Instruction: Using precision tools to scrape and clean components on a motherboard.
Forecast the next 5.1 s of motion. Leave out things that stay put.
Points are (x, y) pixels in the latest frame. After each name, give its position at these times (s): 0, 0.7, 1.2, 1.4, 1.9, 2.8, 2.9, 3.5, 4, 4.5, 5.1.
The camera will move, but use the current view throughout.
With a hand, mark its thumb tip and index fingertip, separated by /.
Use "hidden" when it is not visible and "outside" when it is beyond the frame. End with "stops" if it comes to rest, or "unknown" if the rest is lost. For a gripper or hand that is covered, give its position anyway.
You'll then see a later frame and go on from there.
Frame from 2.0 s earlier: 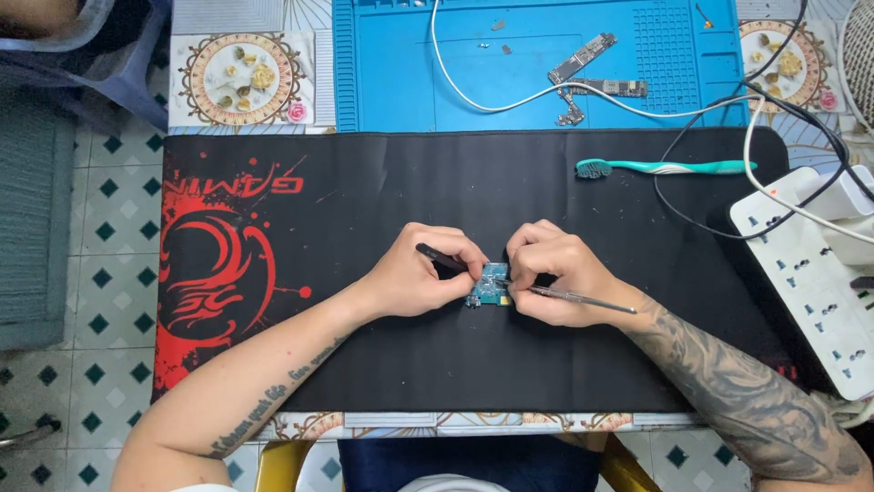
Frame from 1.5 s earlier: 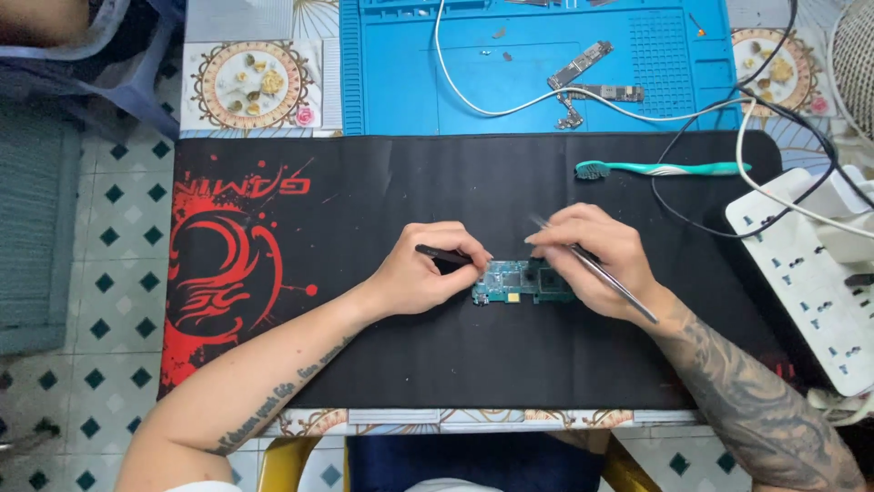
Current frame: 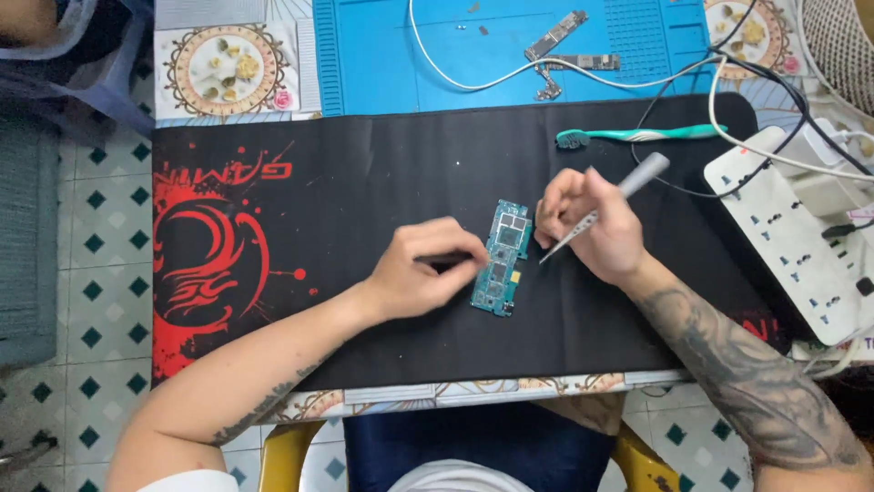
silver metal scalpel: (604, 209) (601, 211) (576, 202) (579, 208) (574, 215) (582, 234) stops
black tweezers: (445, 258) (457, 275) (436, 257) (439, 255) (441, 259) (450, 261) stops
left hand: (478, 259)/(486, 259) (496, 280)/(504, 276) (476, 241)/(487, 243) (478, 241)/(490, 242) (482, 250)/(496, 248) (489, 261)/(506, 254) (488, 260)/(503, 256) (489, 257)/(502, 248) stops
right hand: (593, 171)/(544, 209) (611, 169)/(536, 216) (577, 169)/(533, 201) (528, 211)/(532, 206) (521, 223)/(524, 219) (528, 245)/(540, 250) (528, 248)/(540, 252) (530, 247)/(540, 252) (530, 247)/(542, 251) (529, 250)/(542, 256) (531, 253)/(541, 260)

